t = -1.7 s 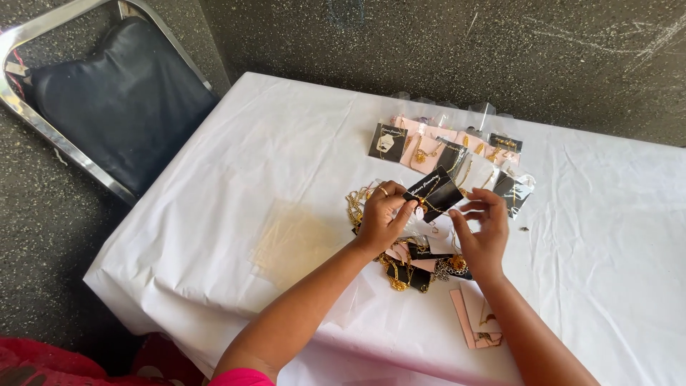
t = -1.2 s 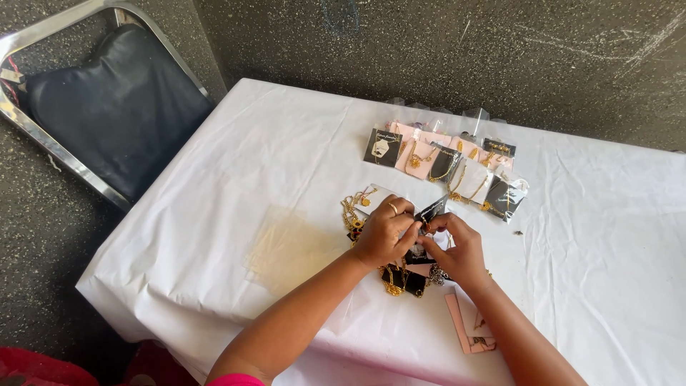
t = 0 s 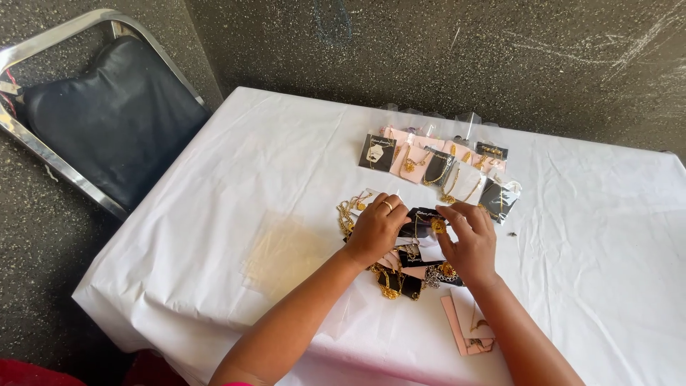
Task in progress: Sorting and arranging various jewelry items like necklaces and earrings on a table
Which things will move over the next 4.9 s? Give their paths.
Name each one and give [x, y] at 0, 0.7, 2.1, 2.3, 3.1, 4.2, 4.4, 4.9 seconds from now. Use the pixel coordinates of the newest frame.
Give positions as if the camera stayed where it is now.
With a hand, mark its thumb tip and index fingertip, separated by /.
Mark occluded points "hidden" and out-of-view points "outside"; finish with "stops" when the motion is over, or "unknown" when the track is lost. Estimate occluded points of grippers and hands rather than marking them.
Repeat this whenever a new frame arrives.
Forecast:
black jewelry display card: [422, 223] [423, 245] [417, 237] [417, 237] [418, 233] [412, 222] [414, 225] [409, 212]
thin gold pendant necklace: [434, 227] [425, 239] [414, 236] [415, 237] [438, 232] [441, 221] [435, 231] [413, 224]
left hand: [411, 216]/[403, 219] [419, 228]/[411, 229] [410, 218]/[403, 223] [412, 218]/[406, 220] [414, 220]/[402, 226] [408, 214]/[392, 216] [408, 215]/[394, 219] [392, 199]/[385, 212]
right hand: [441, 221]/[438, 207] [435, 227]/[431, 219] [428, 237]/[435, 222] [432, 228]/[434, 228] [492, 201]/[485, 202] [474, 210]/[486, 184] [473, 211]/[487, 180] [449, 216]/[446, 207]

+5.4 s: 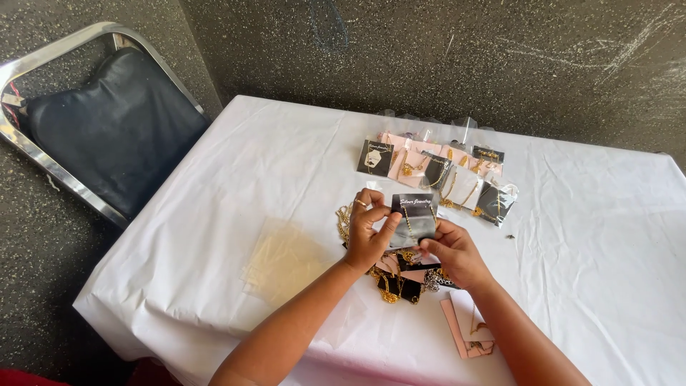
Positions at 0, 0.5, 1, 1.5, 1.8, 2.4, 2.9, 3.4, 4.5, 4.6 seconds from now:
black jewelry display card: [413, 219] [412, 214] [409, 221] [397, 209] [375, 194] [397, 208] [422, 231] [417, 252] [420, 246] [419, 246]
thin gold pendant necklace: [414, 228] [416, 222] [415, 226] [409, 227] [395, 217] [408, 222] [424, 239] [429, 249] [438, 242] [438, 240]
left hand: [398, 212]/[394, 225] [397, 209]/[387, 224] [399, 219]/[393, 230] [387, 202]/[386, 225] [361, 190]/[371, 197] [393, 202]/[382, 217] [419, 235]/[405, 234] [425, 245]/[409, 243] stops
right hand: [421, 243]/[419, 233] [446, 223]/[433, 226] [435, 231]/[434, 229] [418, 244]/[414, 243] [413, 256]/[413, 257] [432, 229]/[426, 227] [443, 228]/[438, 225] [442, 229]/[440, 230] [465, 218]/[460, 198] [465, 219]/[462, 197]

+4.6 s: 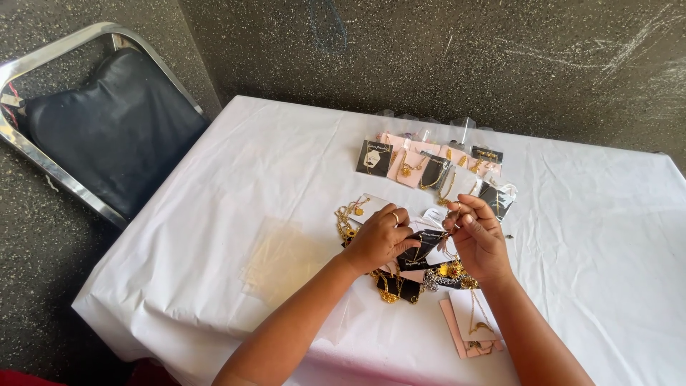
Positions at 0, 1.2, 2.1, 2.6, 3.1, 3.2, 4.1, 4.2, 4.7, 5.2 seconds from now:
thin gold pendant necklace: [438, 240] [438, 230] [420, 244] [417, 245] stops
left hand: [421, 242]/[407, 239] [415, 229]/[402, 230] [415, 232]/[404, 234] [414, 235]/[403, 237] [412, 232]/[399, 242] [412, 230]/[398, 241] [411, 223]/[392, 242] [413, 226]/[396, 241] [411, 225]/[396, 246] [405, 221]/[401, 234]
right hand: [466, 218]/[462, 197] [468, 215]/[467, 197] [434, 235]/[428, 226] [430, 237]/[431, 233] [418, 248]/[414, 250] [416, 249]/[411, 249] [425, 237]/[429, 213] [422, 237]/[422, 212] [425, 229]/[417, 224] [422, 238]/[420, 221]

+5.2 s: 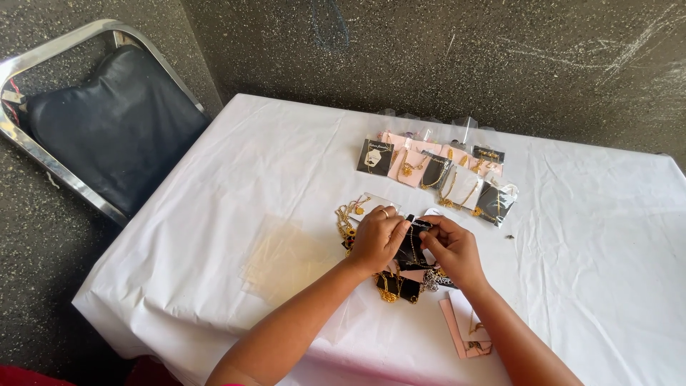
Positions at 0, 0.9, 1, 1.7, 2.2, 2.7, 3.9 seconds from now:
right hand: [423, 237]/[420, 220] [434, 224]/[433, 223] [433, 224]/[432, 223] [423, 230]/[424, 229] [427, 225]/[426, 225] [423, 231]/[425, 227] [426, 231]/[425, 226]

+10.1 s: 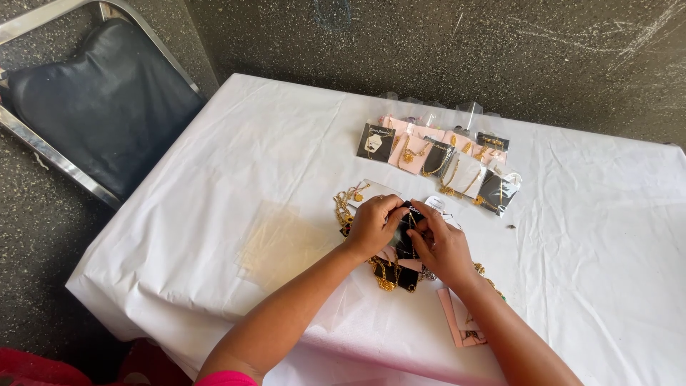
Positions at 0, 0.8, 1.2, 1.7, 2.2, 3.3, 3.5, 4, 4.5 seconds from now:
black jewelry display card: [406, 227] [407, 229] [407, 227] [406, 225] [404, 215] [395, 195] [393, 194] [395, 197] [403, 205]
thin gold pendant necklace: [411, 226] [412, 226] [411, 224] [410, 223] [407, 219] [399, 209] [398, 207] [401, 209] [406, 210]
left hand: [406, 208]/[402, 214] [408, 211]/[402, 216] [407, 211]/[401, 215] [405, 206]/[400, 213] [396, 196]/[394, 205] [377, 182]/[381, 187] [375, 181]/[378, 186] [375, 184]/[379, 187] [386, 188]/[389, 195]
right hand: [411, 233]/[414, 201] [410, 234]/[412, 202] [411, 233]/[413, 202] [411, 234]/[413, 200] [408, 235]/[408, 203] [418, 232]/[421, 198] [417, 234]/[421, 199] [421, 228]/[419, 223] [445, 220]/[440, 212]

